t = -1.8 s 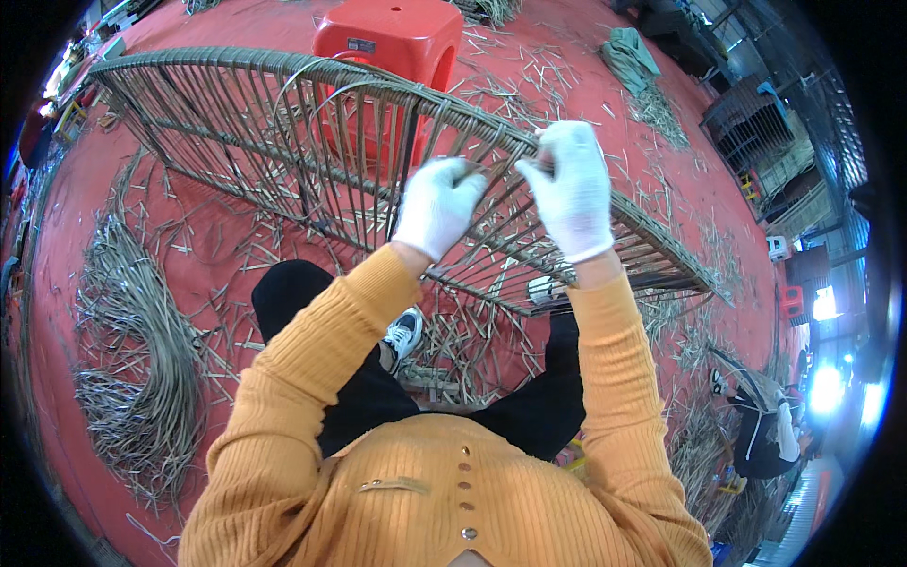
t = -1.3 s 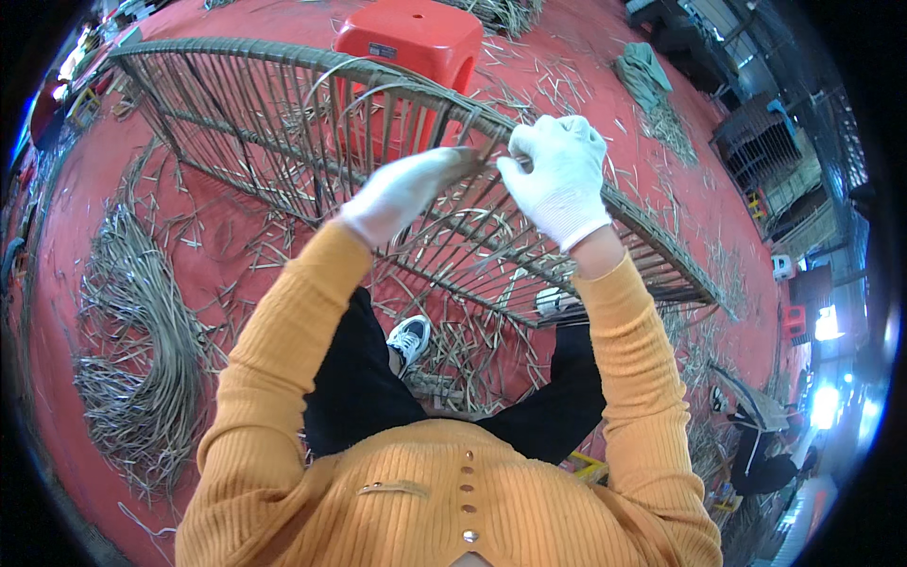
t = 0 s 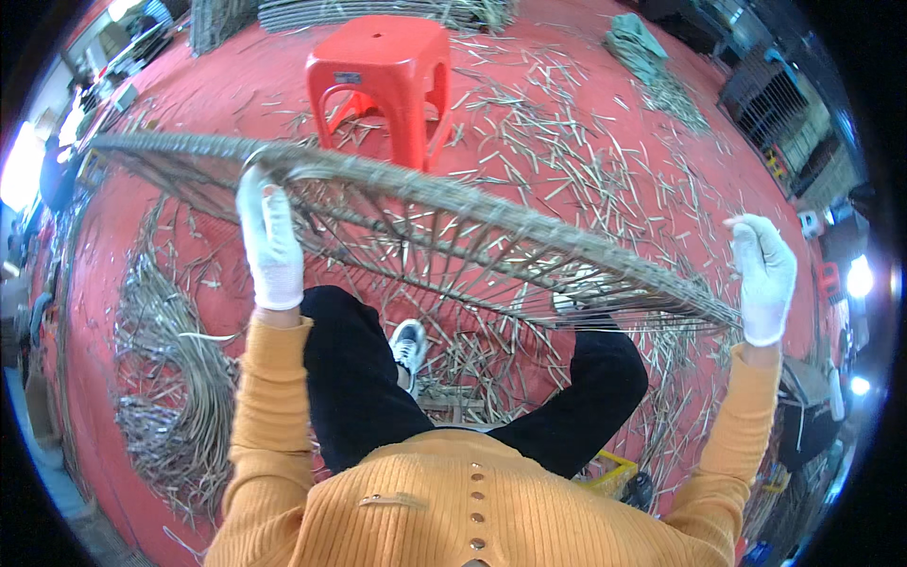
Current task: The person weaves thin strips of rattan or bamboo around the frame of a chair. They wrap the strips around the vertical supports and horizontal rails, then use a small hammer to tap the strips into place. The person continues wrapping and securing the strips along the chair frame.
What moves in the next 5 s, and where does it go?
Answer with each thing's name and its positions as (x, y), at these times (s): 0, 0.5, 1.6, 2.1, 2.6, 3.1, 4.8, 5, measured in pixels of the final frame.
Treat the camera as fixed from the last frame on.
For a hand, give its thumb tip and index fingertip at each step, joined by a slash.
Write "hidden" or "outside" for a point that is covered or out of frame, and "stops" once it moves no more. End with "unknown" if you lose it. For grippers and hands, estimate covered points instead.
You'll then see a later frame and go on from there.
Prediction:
woven rattan chair frame panel: (418, 234) (429, 304) (485, 192) (391, 198) (399, 178) (429, 217) (443, 213) (441, 217)
dark grey pneumatic staple gun: (638, 492) (638, 492) (638, 492) (638, 492) hidden hidden (496, 403) (498, 397)
thin rattan strip: hidden hidden (628, 466) (628, 466) (475, 414) (480, 419) (520, 362) (520, 357)
left hand: (259, 195)/(246, 172) (181, 234)/(197, 217) (445, 219)/(448, 193) (492, 353)/(445, 285) (449, 316)/(433, 263) (434, 300)/(459, 353) (470, 312)/(481, 310) (466, 311)/(477, 321)
right hand: (735, 234)/(728, 228) (609, 431)/(604, 377) (609, 296)/(617, 282) (384, 201)/(411, 208) (483, 296)/(468, 333) (461, 343)/(445, 361) (490, 422)/(514, 374) (492, 421)/(516, 369)

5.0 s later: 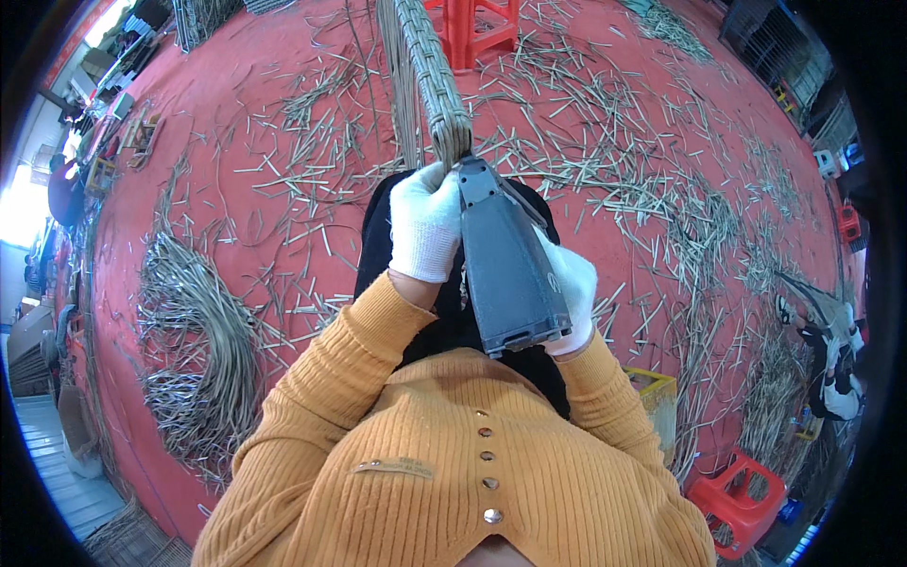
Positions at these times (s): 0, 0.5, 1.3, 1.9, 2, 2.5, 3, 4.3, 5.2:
dark grey pneumatic staple gun: (507, 262) (531, 265) (488, 264) (610, 270) (673, 312) (667, 419) stops
metal scissors: hidden hidden hidden hidden hidden hidden (470, 412) (698, 371) (518, 174)
thin rattan strip: (522, 206) (480, 234) (487, 257) (492, 273) (482, 276) (535, 302) (552, 310) (473, 277) (476, 269)
left hand: (459, 165)/(473, 178) (466, 174)/(469, 174) (468, 160)/(483, 159) (458, 165)/(457, 174) (451, 173)/(452, 175) (383, 165)/(396, 165) (332, 166)/(361, 167) (448, 185)/(459, 183) (450, 185)/(465, 195)
right hand: (502, 283)/(517, 213) (534, 273)/(538, 232) (523, 259)/(529, 222) (596, 305)/(612, 284) (654, 343)/(660, 332) (638, 418)/(661, 412) (484, 403)/(481, 404) (697, 380)/(691, 380) (536, 189)/(521, 167)

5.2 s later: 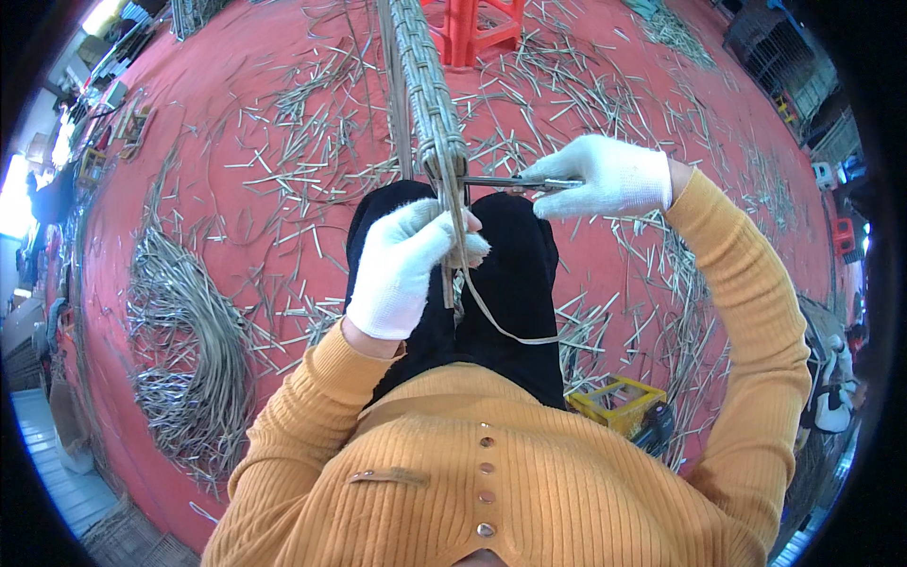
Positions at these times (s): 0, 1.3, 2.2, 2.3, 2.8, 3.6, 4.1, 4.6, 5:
woven rattan chair frame panel: (422, 85) (308, 122) (359, 100) (361, 99) (381, 89) (388, 81) stops
dark grey pneumatic staple gun: (653, 430) (653, 430) (653, 430) (653, 430) (653, 430) (653, 430) (656, 429) (585, 236) (554, 222)
metal scissors: (517, 183) (550, 193) stops
thin rattan strip: (475, 298) (337, 289) (347, 203) (360, 195) (445, 162) (557, 144) (558, 147) (575, 144) (563, 140)
left hand: (450, 211)/(466, 220) (239, 213)/(244, 190) (272, 307)/(275, 277) (305, 282)/(302, 263) (392, 196)/(390, 191) (460, 161)/(486, 150) (448, 164)/(490, 149) (450, 169)/(489, 150) (448, 177)/(487, 150)
right hand: (542, 217)/(525, 187) (442, 313)/(437, 305) (436, 235)/(444, 232) (453, 210)/(461, 207) (480, 167)/(494, 170) (623, 283)/(631, 277) (641, 431)/(654, 432) (546, 269)/(561, 233) (512, 254)/(532, 209)

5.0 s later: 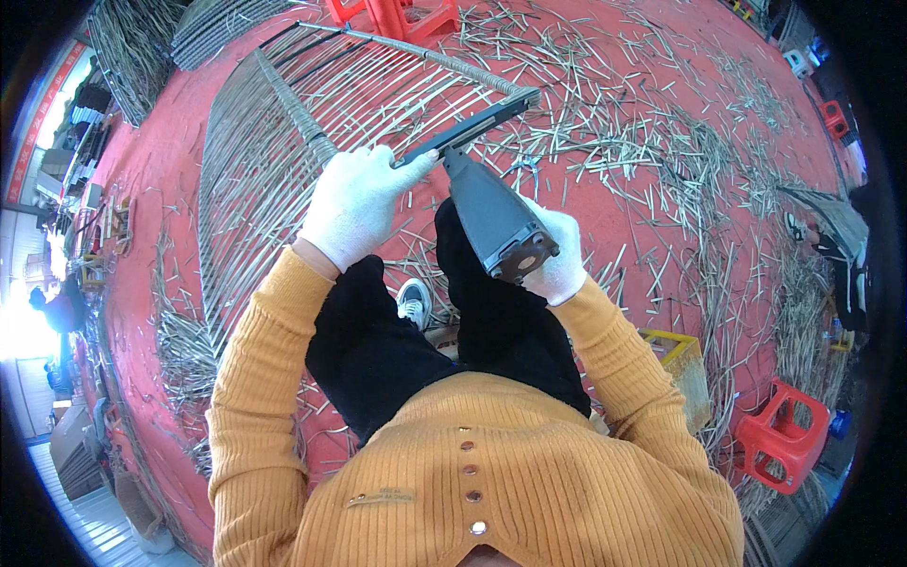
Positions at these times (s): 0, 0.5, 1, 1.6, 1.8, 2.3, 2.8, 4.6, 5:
woven rattan chair frame panel: (305, 120) (306, 113) (317, 128) (290, 145) (272, 162) (400, 74) (399, 48) (435, 160) (453, 137)
dark grey pneumatic staple gun: (499, 220) (657, 262) (689, 385) (688, 389) stops
thin rattan strip: (453, 142) (452, 153) (375, 203) (225, 363) (225, 363) hidden hidden hidden hidden
left hand: (398, 195)/(427, 155) (392, 182)/(420, 132) (261, 226)/(256, 190) (205, 319)/(232, 279) (181, 280)/(209, 235) (656, 214)/(644, 160) (355, 121)/(366, 108) (400, 125)/(387, 93) (479, 42)/(493, 57)
right hand: (486, 252)/(493, 199) (635, 279)/(639, 263) (678, 382)/(700, 373) (433, 185)/(421, 129) (514, 154)/(507, 112) (735, 160)/(728, 115) (547, 73)/(566, 50) (600, 62)/(591, 51) (578, 58)/(573, 54)

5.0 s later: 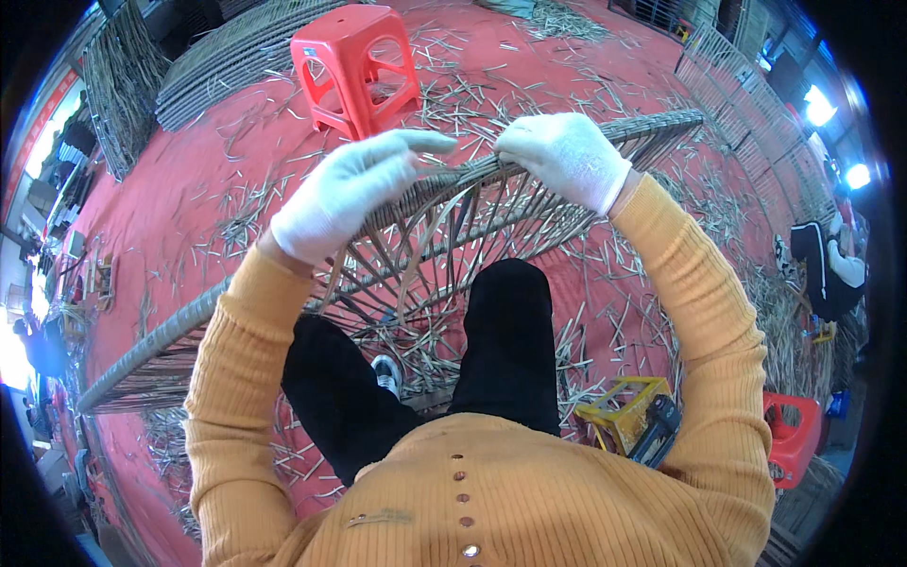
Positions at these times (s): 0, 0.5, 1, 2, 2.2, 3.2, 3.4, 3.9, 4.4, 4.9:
woven rattan chair frame panel: (411, 241) (406, 231) (377, 255) (360, 271) (369, 257) (329, 284) (325, 291) (304, 309) (283, 308) (272, 311)
left hand: (424, 172)/(438, 178) (387, 117)/(404, 135) (371, 249)/(384, 229) (377, 224)/(361, 229) (355, 153)/(354, 173) (232, 169)/(257, 190) (310, 262)/(333, 253) (261, 217)/(271, 225) (307, 258)/(314, 235) (212, 288)/(235, 274)
right hand: (514, 159)/(510, 156) (475, 136)/(466, 130) (426, 181)/(433, 166) (440, 179)/(455, 165) (433, 146)/(437, 139) (338, 180)/(339, 175) (349, 227)/(359, 210) (316, 192)/(323, 180) (305, 245)/(302, 235) (256, 249)/(266, 234)

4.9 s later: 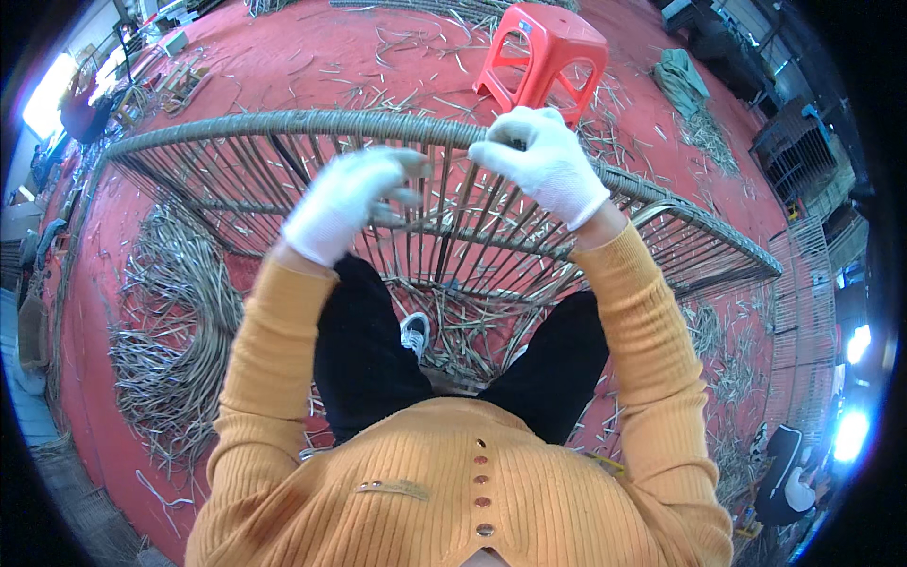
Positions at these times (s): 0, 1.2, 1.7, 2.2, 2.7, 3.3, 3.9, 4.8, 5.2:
woven rattan chair frame panel: (439, 213) (519, 230) (553, 221) (538, 230) (545, 238) (498, 228) (512, 236) (495, 236) (469, 227)
thin rattan strip: hidden (564, 183) (556, 233) (547, 249) (548, 158) (524, 213) (534, 201) (451, 146) (428, 211)
left hand: (399, 149)/(418, 155) (532, 193)/(554, 159) (519, 274)/(525, 277) (538, 202)/(561, 202) (445, 158)/(459, 169) (482, 222)/(500, 207) (509, 205)/(513, 196) (398, 142)/(406, 158) (406, 192)/(425, 176)
right hand: (474, 151)/(485, 147) (671, 230)/(668, 201) (595, 205)/(596, 195) (584, 197)/(593, 195) (576, 184)/(560, 171) (549, 202)/(560, 194) (551, 185)/(566, 175) (474, 148)/(485, 124) (428, 169)/(431, 157)

